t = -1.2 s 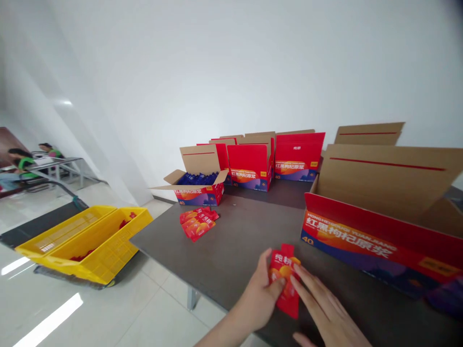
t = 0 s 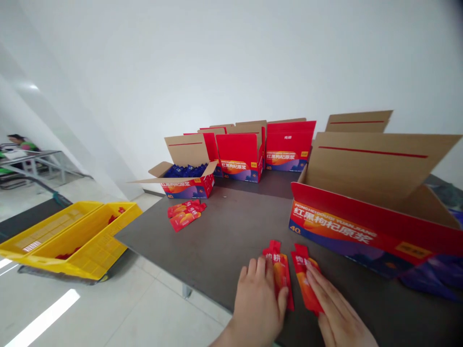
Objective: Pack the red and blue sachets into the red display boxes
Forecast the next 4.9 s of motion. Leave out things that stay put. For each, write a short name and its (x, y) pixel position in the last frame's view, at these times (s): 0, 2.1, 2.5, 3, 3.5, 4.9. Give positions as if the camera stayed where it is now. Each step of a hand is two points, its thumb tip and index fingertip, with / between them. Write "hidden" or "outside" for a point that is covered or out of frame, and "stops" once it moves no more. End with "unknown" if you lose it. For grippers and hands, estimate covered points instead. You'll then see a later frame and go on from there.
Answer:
bunch of red sachets: (293, 280) (284, 279) (277, 278) (278, 280) (279, 282) (315, 270)
left hand: (286, 290)/(276, 265) (189, 219)/(185, 210) (253, 266)/(250, 263) (206, 214)/(205, 215) unknown
right hand: (326, 310)/(307, 273) (289, 311)/(284, 282) (291, 313)/(286, 284) unknown

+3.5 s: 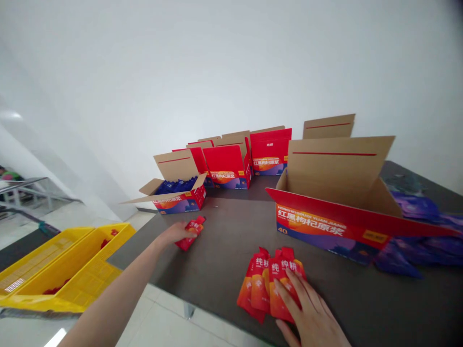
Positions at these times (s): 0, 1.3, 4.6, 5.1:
bunch of red sachets: (271, 284) (301, 267) (305, 203) (247, 193)
right hand: (285, 315)/(279, 284) (319, 295)/(316, 265) (442, 184)/(430, 159) (325, 221)/(315, 214)

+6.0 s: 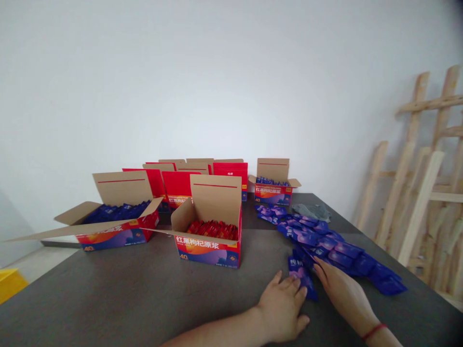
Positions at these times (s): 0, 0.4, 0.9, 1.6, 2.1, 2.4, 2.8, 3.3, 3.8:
bunch of blue sachets: (302, 272) (299, 283) (287, 291) (284, 293) (280, 285) (284, 287) (286, 289) stops
left hand: (316, 327)/(309, 291) (297, 329)/(285, 291) (295, 323)/(274, 276) (295, 346)/(299, 317) (300, 343)/(306, 308) (299, 342)/(307, 315) (298, 344)/(307, 318) outside/(309, 326) outside/(310, 322)
right hand: (316, 267)/(313, 259) (313, 286)/(312, 269) (302, 299)/(297, 285) (303, 317)/(299, 292) unknown

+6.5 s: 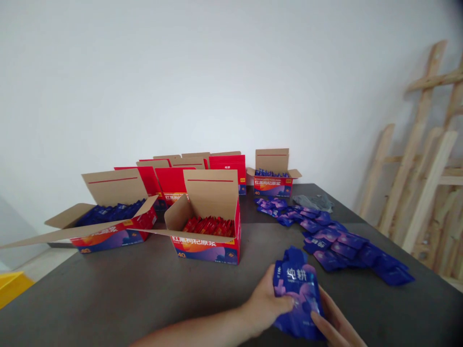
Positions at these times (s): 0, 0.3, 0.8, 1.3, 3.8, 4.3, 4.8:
bunch of blue sachets: (297, 294) (296, 288) (302, 283) (224, 196) (233, 222) stops
bunch of blue sachets: (275, 208) (275, 208) (275, 208) (275, 208) (272, 228) (288, 276) (277, 316)
left hand: (300, 306)/(291, 273) (292, 308)/(292, 267) (302, 314)/(301, 271) (222, 170)/(229, 173) (273, 271)/(272, 239) (281, 294)/(289, 280) (268, 332)/(278, 324)
right hand: (318, 312)/(312, 283) (299, 303)/(308, 274) (288, 298)/(286, 274) (235, 199)/(218, 184) (266, 234)/(265, 220) (303, 295)/(295, 268) (294, 296)/(278, 275)

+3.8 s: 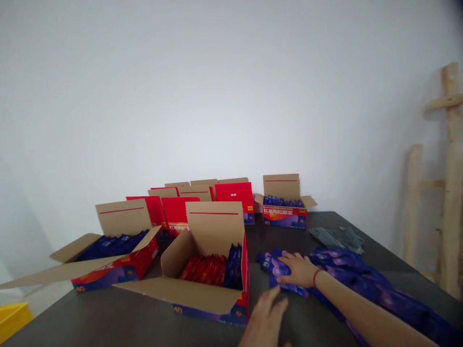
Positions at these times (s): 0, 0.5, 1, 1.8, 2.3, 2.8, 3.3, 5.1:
bunch of blue sachets: (286, 272) outside outside outside outside outside outside outside
left hand: (290, 345)/(286, 291) outside outside outside outside outside outside outside
right hand: (279, 280)/(278, 259) outside/(323, 342) outside outside outside outside/(334, 342) outside outside

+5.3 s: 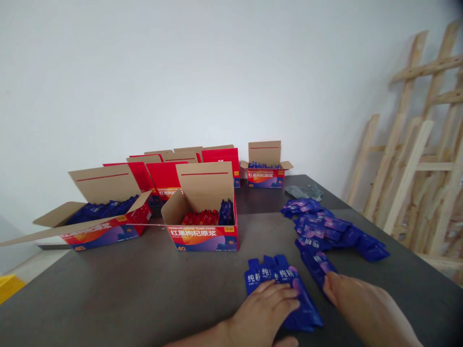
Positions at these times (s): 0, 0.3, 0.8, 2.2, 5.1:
bunch of blue sachets: (281, 288) (276, 292) (289, 289) (255, 206) hidden
single blue sachet: (320, 268) (328, 276) stops
left hand: outside/(302, 307) (252, 289)/(254, 264) (305, 295)/(286, 269) (261, 188)/(256, 167) unknown
right hand: (337, 281)/(330, 289) (297, 290)/(294, 281) (300, 294)/(294, 278) (260, 212)/(250, 190) (289, 243)/(289, 227)

